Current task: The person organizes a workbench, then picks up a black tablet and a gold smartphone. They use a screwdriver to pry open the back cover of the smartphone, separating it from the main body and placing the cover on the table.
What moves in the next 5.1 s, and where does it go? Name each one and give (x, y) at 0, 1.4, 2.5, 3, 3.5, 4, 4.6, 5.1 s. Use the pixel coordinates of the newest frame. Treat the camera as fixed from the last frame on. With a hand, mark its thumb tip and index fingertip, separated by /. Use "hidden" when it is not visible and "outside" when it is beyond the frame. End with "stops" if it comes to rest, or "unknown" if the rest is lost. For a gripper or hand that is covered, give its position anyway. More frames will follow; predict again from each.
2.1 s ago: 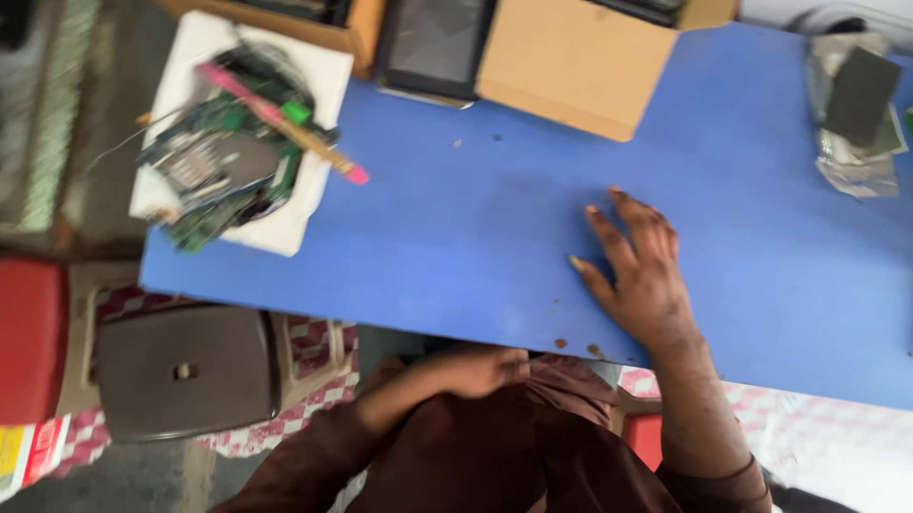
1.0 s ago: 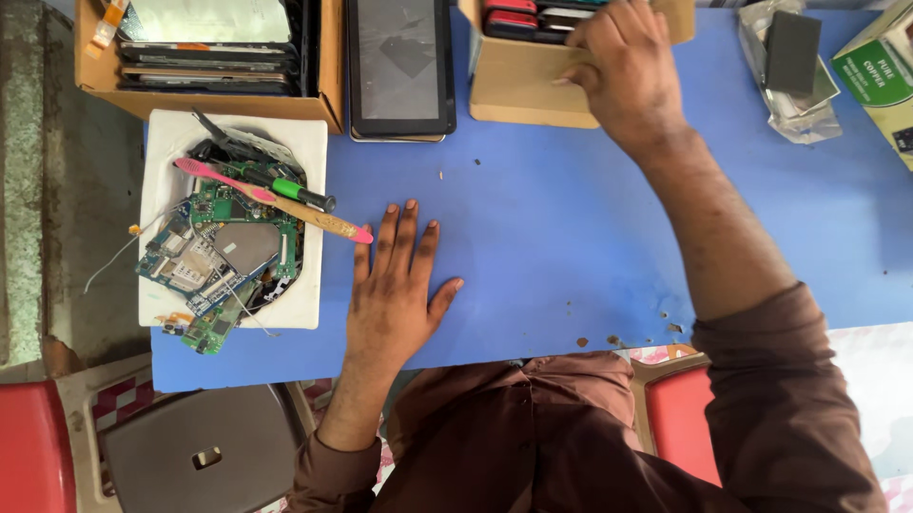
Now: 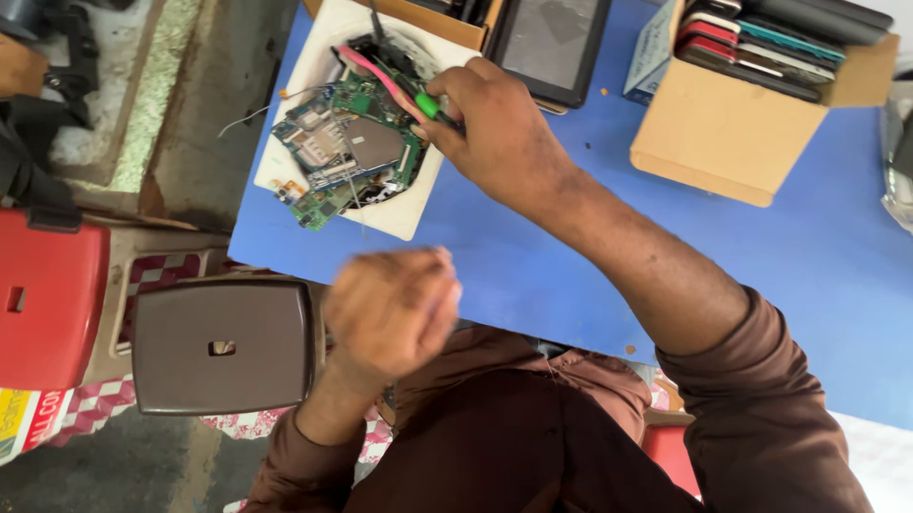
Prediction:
green and black screwdriver: (427, 104) (859, 155) (855, 170) (858, 171) (846, 170) (847, 166) (855, 172) (854, 172)
bunch of circuit boards: (342, 147) (342, 147) (362, 133) (360, 134) (356, 139) (345, 148) (346, 144) (354, 143)
left hand: (457, 276)/(445, 259) (399, 184)/(345, 116) (398, 178)/(344, 122) (392, 182)/(339, 124) (388, 181)/(332, 124) (396, 190)/(311, 108) (393, 179)/(288, 88) (388, 170)/(306, 90)
right hand: (424, 133)/(434, 96) (753, 208)/(812, 149) (786, 193)/(808, 173) (776, 204)/(810, 171) (765, 207)/(800, 171) (752, 207)/(801, 169) (751, 209)/(802, 179) (748, 210)/(801, 181)

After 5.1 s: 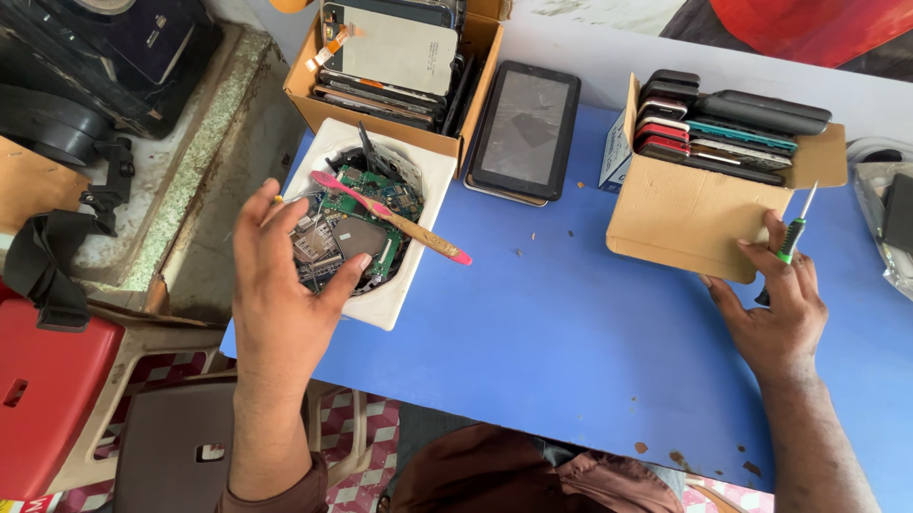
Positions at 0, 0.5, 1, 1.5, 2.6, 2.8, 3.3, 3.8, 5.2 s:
green and black screwdriver: (790, 242) (795, 240) (803, 244) (810, 250) (803, 253) (804, 256) (816, 259) outside (825, 70)
bunch of circuit boards: (345, 235) (348, 236) (330, 246) stops
left hand: (367, 258)/(298, 199) (372, 267)/(322, 223) (417, 287)/(409, 230) (431, 288)/(428, 244) (568, 263)/(548, 199) (566, 233)/(541, 166) (540, 218)/(541, 187) (542, 215)/(541, 181) (541, 215)/(542, 176)
right hand: (707, 280)/(745, 252) (707, 278)/(749, 252) (725, 271)/(751, 253) (739, 279)/(756, 259) (753, 275)/(765, 249) (759, 278)/(764, 256) (770, 281)/(777, 258) (861, 200)/(872, 162) (773, 131)/(788, 101)

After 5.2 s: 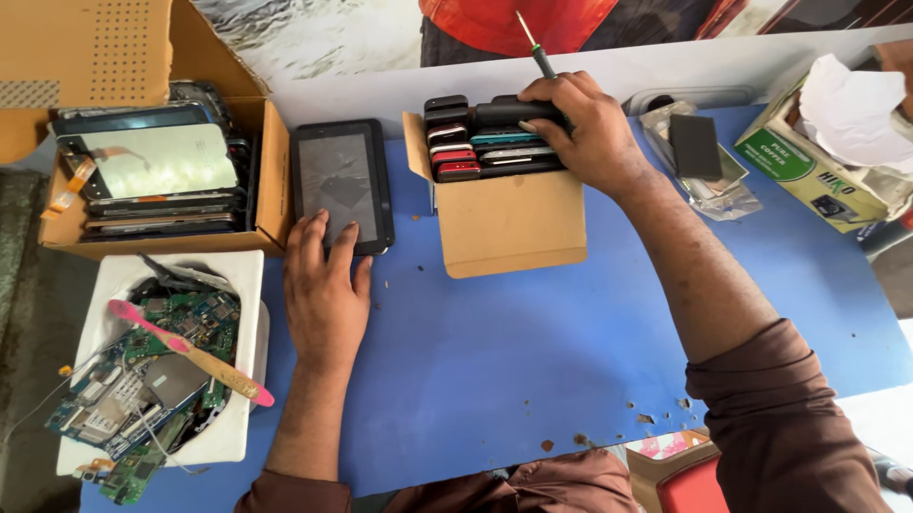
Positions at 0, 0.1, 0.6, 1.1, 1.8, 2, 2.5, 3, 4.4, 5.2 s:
green and black screwdriver: (544, 63) (543, 63) (545, 61) (543, 65) (580, 86) (559, 122) (536, 111) (538, 77) (621, 162) (631, 176)
small cardboard box of phones: (506, 182) (506, 182) (506, 182) (506, 182) (506, 182) (506, 182) (506, 182) (506, 182) (507, 190) (503, 204)
dark grey keypad phone: hidden hidden hidden hidden hidden hidden (528, 88) hidden hidden (494, 113)
left hand: (368, 263)/(351, 227) (368, 262)/(351, 227) (369, 263)/(350, 229) (365, 260)/(349, 230) (352, 254)/(347, 230) (358, 257)/(351, 230) (366, 261)/(356, 225) (367, 263)/(357, 224) (444, 164)/(417, 124) (417, 162)/(413, 133)
right hand: (530, 124)/(528, 96) (529, 123)/(529, 96) (531, 123)/(530, 95) (531, 125)/(522, 93) (552, 137)/(547, 115) (536, 169)/(536, 151) (531, 164)/(529, 145) (524, 139)/(527, 116) (611, 177)/(615, 162) (547, 128)/(524, 104)

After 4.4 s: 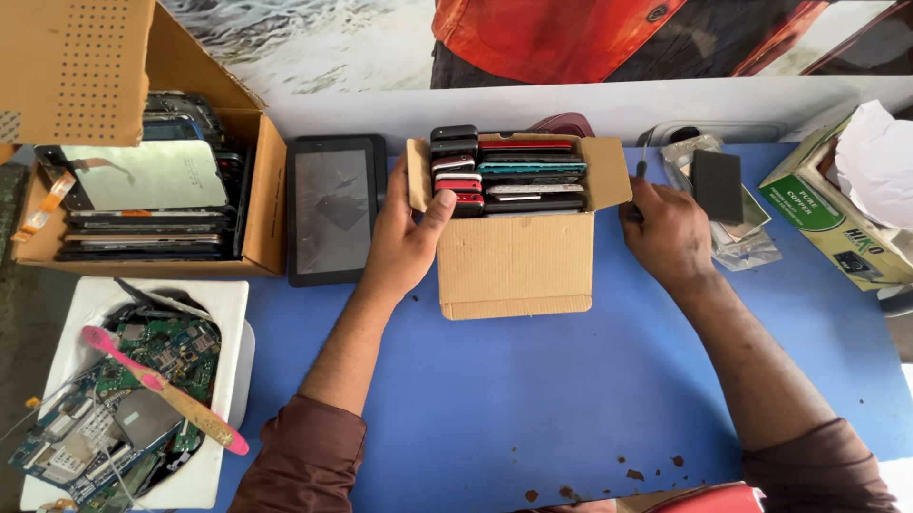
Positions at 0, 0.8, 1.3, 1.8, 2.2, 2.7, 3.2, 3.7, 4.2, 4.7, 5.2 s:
green and black screwdriver: (638, 185) (647, 201) (647, 201) (647, 201) (647, 201) (647, 201) (647, 201) (647, 201) (647, 201) (647, 201) hidden
small cardboard box of phones: (514, 219) (508, 233) (490, 268) (491, 302) (492, 308) (491, 298) (485, 192) (484, 175) stops
flat black phone: hidden hidden hidden hidden hidden hidden hidden hidden hidden (674, 279) (661, 263)
dark grey keypad phone: hidden (504, 133) (503, 142) (500, 149) (511, 176) (572, 209) (590, 267) (590, 279) (595, 282) (638, 269) (612, 237)
left hand: (446, 189)/(421, 141) (417, 184)/(415, 150) (402, 216)/(401, 179) (399, 252)/(396, 212) (395, 259)/(398, 219) (392, 245)/(397, 213) (395, 143)/(391, 137) (399, 115)/(385, 110) (439, 261)/(408, 237) (418, 436)/(421, 424) (421, 430)/(423, 413)
right hand: (626, 205)/(631, 189) (561, 153)/(538, 126) (526, 176)/(508, 147) (521, 179)/(510, 157) (536, 207)/(521, 176) (594, 271)/(583, 218) (603, 302)/(591, 249) (591, 311)/(595, 255) (600, 312)/(601, 255) (654, 281)/(642, 244) (627, 247)/(628, 214)

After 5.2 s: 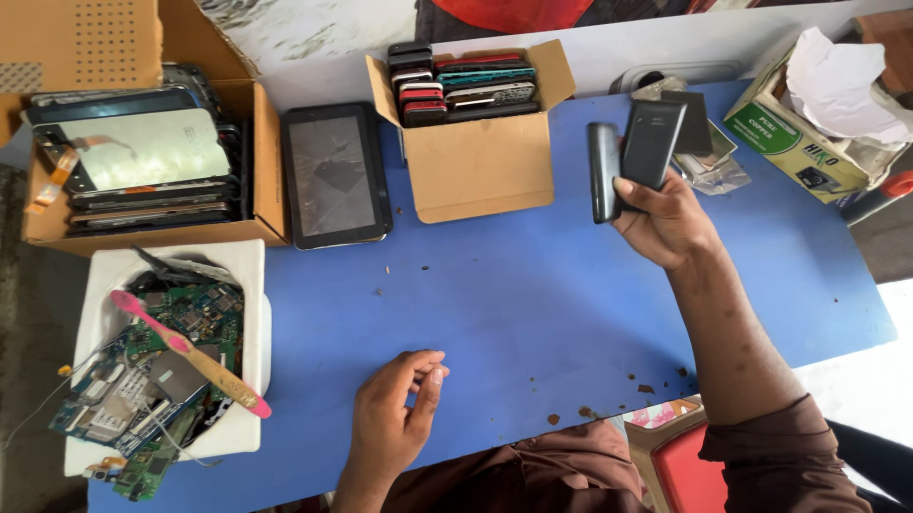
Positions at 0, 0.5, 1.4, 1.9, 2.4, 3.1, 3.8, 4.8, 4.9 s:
green and black screwdriver: hidden hidden hidden hidden hidden hidden hidden (663, 171) (684, 187)
flat black phone: (651, 145) (488, 36) (473, 50) (465, 58) stops
dark grey keypad phone: (603, 171) (491, 51) (473, 53) (542, 21) (490, 53) (484, 68) (496, 74) stops
left hand: (441, 368)/(441, 355) (442, 369)/(441, 358) (443, 370)/(441, 360) (443, 370)/(441, 360) (445, 371)/(441, 359) (445, 369)/(440, 360) (440, 367)/(436, 360) (406, 396)/(401, 383) (404, 401)/(400, 389)
right hand: (618, 178)/(616, 147) (531, 50)/(501, 15) (509, 69)/(482, 33) (524, 65)/(544, 11) (498, 81)/(499, 9) (496, 95)/(490, 31) (592, 136)/(604, 99) (673, 194)/(664, 158) (686, 212)/(674, 183)

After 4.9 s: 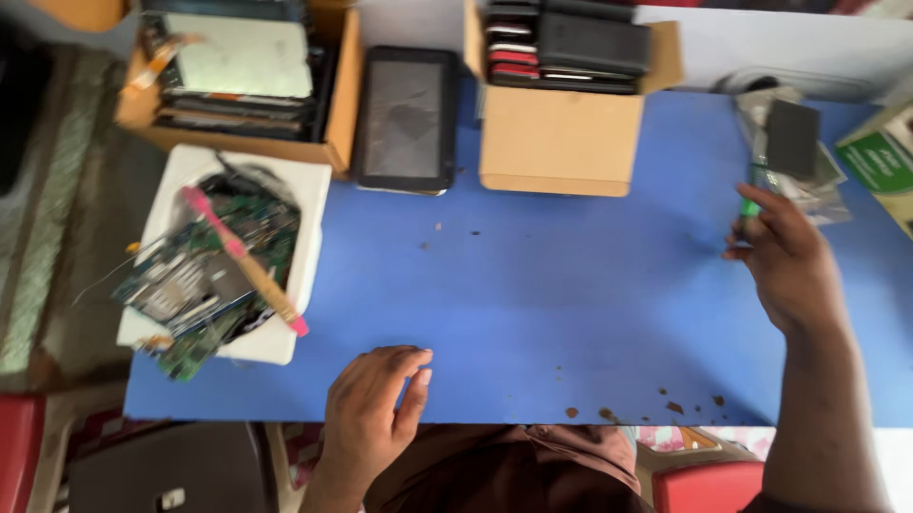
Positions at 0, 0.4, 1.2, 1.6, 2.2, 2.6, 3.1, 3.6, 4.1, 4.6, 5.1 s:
green and black screwdriver: (750, 202) (810, 253) (636, 332) (652, 331) (647, 350) (603, 319) (516, 325) (187, 249) (204, 171) (215, 172) (216, 190)
pink and tan toothbrush: (244, 261) (244, 261) (244, 261) (244, 261) (244, 261) (244, 261) (244, 261) (181, 223) (205, 182) (195, 179) (186, 180)
bunch of circuit boards: (197, 278) (197, 278) (197, 278) (197, 278) (197, 278) (192, 302) (198, 304) (171, 290) (214, 221) (218, 217) (204, 222)
left hand: (424, 368)/(422, 354) (448, 376)/(446, 357) (415, 297)/(399, 264) (411, 295)/(396, 267) (336, 395)/(314, 387) (212, 340)/(108, 294) (205, 390)/(108, 319) (189, 364)/(119, 324) (73, 339)/(18, 305) (166, 318)/(134, 311) (132, 329)/(80, 320)
right hand: (750, 229)/(744, 195) (815, 271)/(811, 275) (633, 336)/(633, 331) (648, 332)/(650, 332) (639, 334)/(641, 341) (589, 331)/(589, 314) (487, 354)/(482, 326) (231, 354)/(174, 287) (220, 248)/(201, 215) (243, 238)/(207, 208) (243, 249)/(188, 230)

